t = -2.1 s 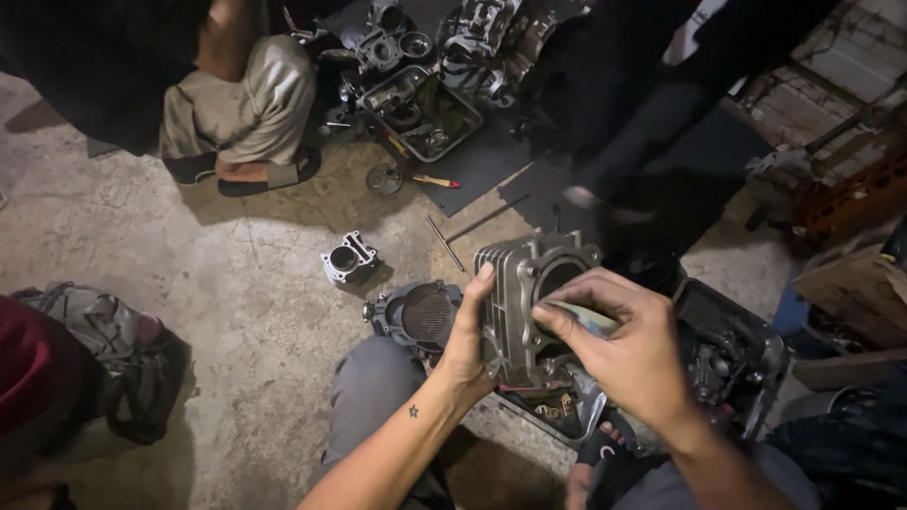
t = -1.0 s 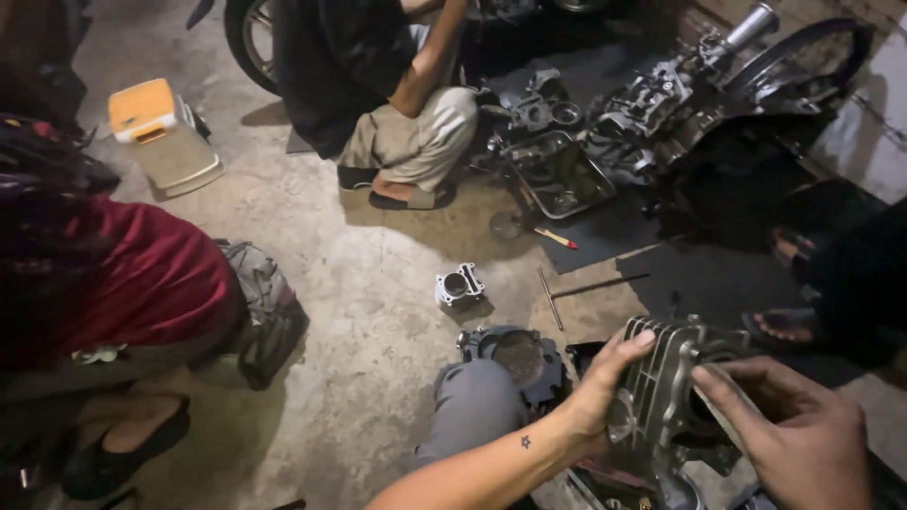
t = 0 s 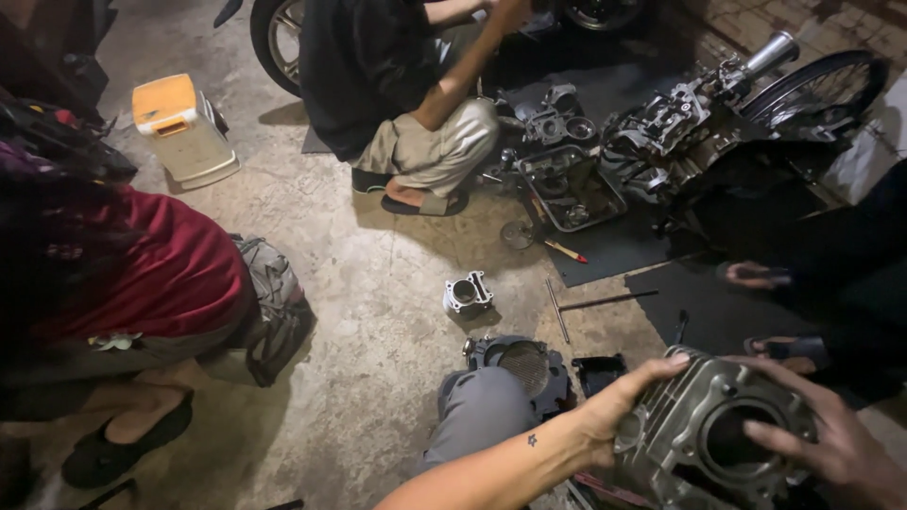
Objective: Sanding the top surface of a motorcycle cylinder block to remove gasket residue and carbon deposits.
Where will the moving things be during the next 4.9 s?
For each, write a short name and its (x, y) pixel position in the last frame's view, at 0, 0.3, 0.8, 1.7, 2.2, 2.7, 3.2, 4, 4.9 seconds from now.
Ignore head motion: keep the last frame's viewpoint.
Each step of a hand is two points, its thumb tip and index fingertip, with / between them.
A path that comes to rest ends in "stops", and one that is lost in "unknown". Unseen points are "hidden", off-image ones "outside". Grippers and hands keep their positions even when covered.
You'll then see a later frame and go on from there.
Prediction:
large grey finned cylinder block: (711, 432) (712, 426) (713, 377) (701, 392) (691, 399) (682, 392) (688, 393) stops
folded pale blue sandpaper: hidden hidden hidden (819, 425) (804, 403) (779, 402) (772, 406) (773, 420) (778, 407)
left hand: (679, 359)/(704, 383) (663, 345)/(680, 384) (629, 347)/(674, 343) (621, 330)/(681, 340) (616, 336)/(664, 347) (625, 331)/(672, 339) (625, 337)/(666, 343) (641, 334)/(678, 355) (649, 342)/(672, 356)
right hand: (748, 431)/(729, 371) (763, 399)/(746, 412) (773, 380)/(760, 365) (796, 419)/(803, 398) (802, 408)/(824, 389) (746, 412)/(738, 376) (778, 397)/(799, 374) (737, 390)/(761, 387) (739, 385)/(754, 393)

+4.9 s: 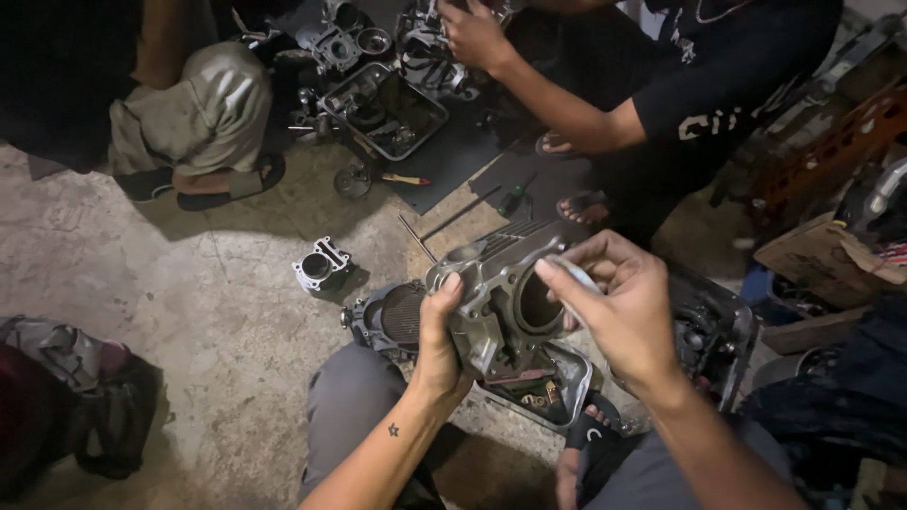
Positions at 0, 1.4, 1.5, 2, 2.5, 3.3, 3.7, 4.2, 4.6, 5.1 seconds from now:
folded pale blue sandpaper: (574, 275) (568, 296) (569, 279) (572, 279) (571, 277) (569, 288) (573, 281) (571, 282) (565, 300) (573, 307)
left hand: (451, 265)/(486, 264) (463, 288)/(487, 290) (463, 287)/(492, 290) (452, 277)/(490, 271) (444, 265)/(493, 265) (448, 264)/(494, 267) (455, 265)/(495, 266) (458, 267)/(486, 267) (463, 264)/(488, 267) (462, 281)/(489, 275)
right hand: (538, 270)/(555, 270) (544, 289)/(553, 287) (544, 287)/(555, 280) (538, 280)/(551, 275) (538, 272)/(552, 272) (535, 273)/(551, 276) (537, 272)/(553, 277) (535, 272)/(554, 276) (530, 282)/(549, 281) (554, 287)/(571, 291)

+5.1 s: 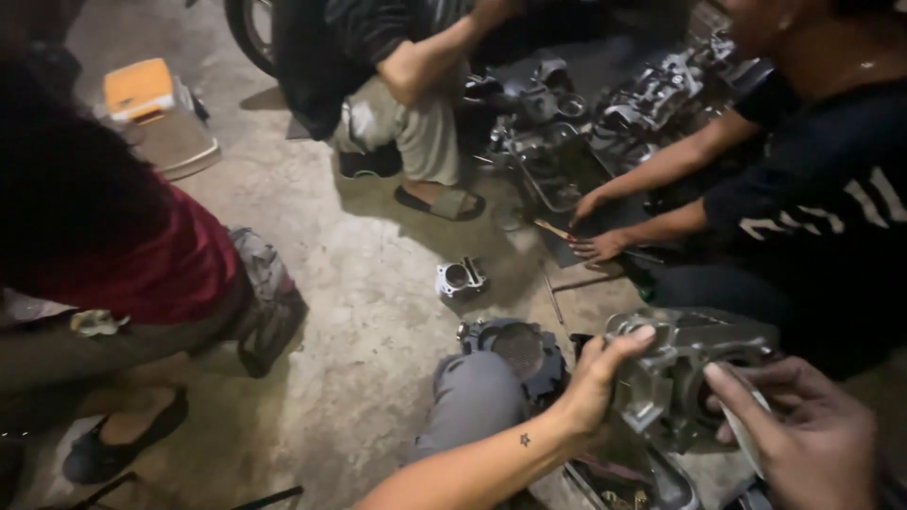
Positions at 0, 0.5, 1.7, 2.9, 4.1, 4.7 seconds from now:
large grey finned cylinder block: (687, 380) (689, 381) (686, 384) (665, 370) stops
folded pale blue sandpaper: (740, 411) (743, 413) (739, 419) (757, 385) (739, 411) (734, 403)
left hand: (641, 336)/(662, 341) (645, 337)/(664, 340) (641, 338)/(657, 352) (612, 331)/(652, 326) (621, 324)/(654, 340) (624, 316)/(659, 336)
right hand: (725, 382)/(742, 393) (726, 381)/(744, 392) (719, 386)/(737, 398) (729, 368)/(741, 373) (709, 364)/(725, 378) (701, 363)/(718, 377)

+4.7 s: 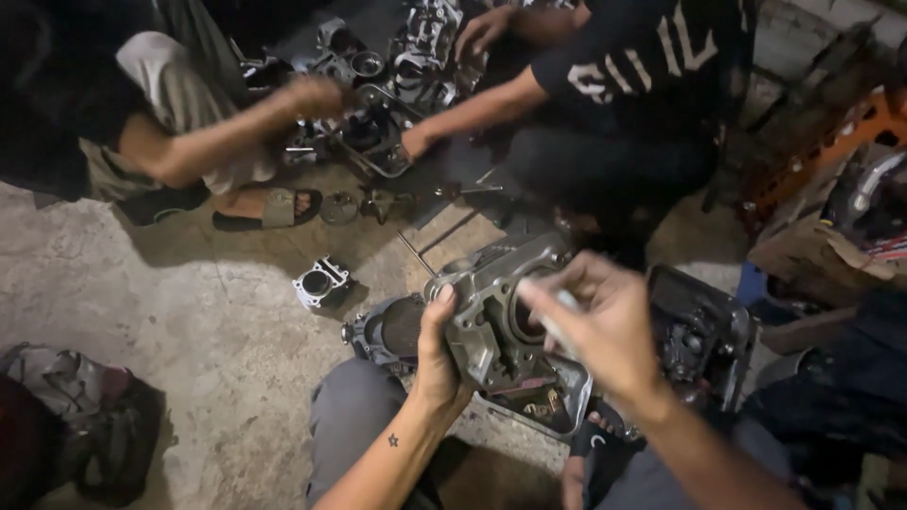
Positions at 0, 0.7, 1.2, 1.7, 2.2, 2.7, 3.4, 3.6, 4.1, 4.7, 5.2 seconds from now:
folded pale blue sandpaper: (560, 312) (560, 312) (567, 300) (567, 296) (564, 290) (562, 301) (562, 309) (565, 304) (570, 299) (560, 315) (561, 313)
left hand: (445, 276)/(492, 275) (443, 274)/(492, 276) (446, 276)/(491, 274) (448, 277)/(488, 272) (457, 292)/(476, 284) (459, 288)/(473, 282) (460, 287)/(471, 280) (459, 287)/(472, 280) (458, 296)/(473, 278) (456, 309)/(478, 278) (456, 308)/(482, 281)
right hand: (523, 290)/(542, 294) (527, 280)/(545, 287) (536, 269)/(554, 279) (534, 267)/(551, 276) (537, 265)/(554, 275) (533, 274)/(551, 282) (534, 270)/(554, 281) (536, 271)/(557, 282) (542, 273)/(559, 279) (540, 285)/(547, 285) (537, 284)/(542, 283)

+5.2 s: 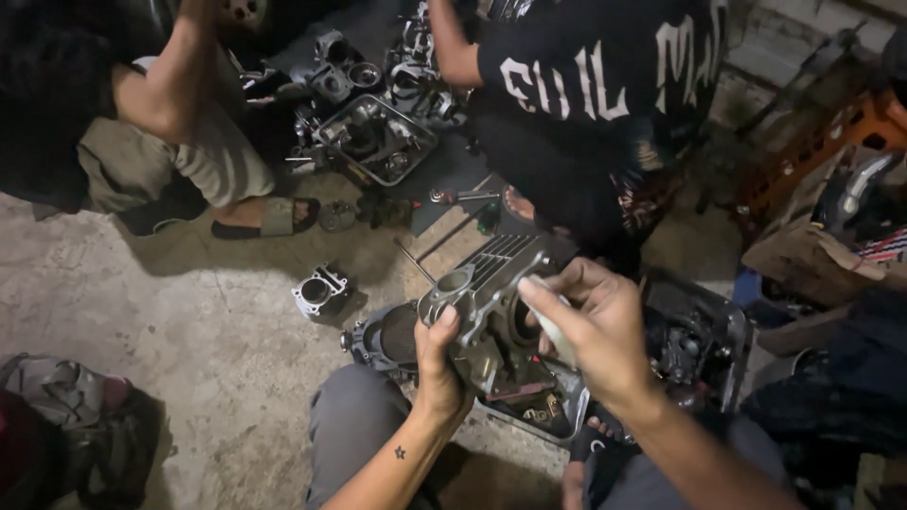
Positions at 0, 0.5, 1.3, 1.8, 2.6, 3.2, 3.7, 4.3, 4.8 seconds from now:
folded pale blue sandpaper: (554, 319) (550, 323) (572, 305) (595, 295) (574, 314) (559, 297) (553, 313) stops
left hand: (451, 316)/(476, 289) (445, 310)/(484, 302) (447, 315)/(469, 304) (455, 313)/(473, 284) (449, 311)/(474, 297) (438, 280)/(482, 277) (439, 285)/(483, 285) (438, 285)/(479, 286) (443, 278)/(486, 282)
right hand: (530, 290)/(535, 290) (524, 298)/(531, 298) (552, 279)/(567, 286) (576, 268)/(588, 264) (558, 286)/(574, 286) (526, 291)/(539, 285) (514, 310)/(525, 305) stops

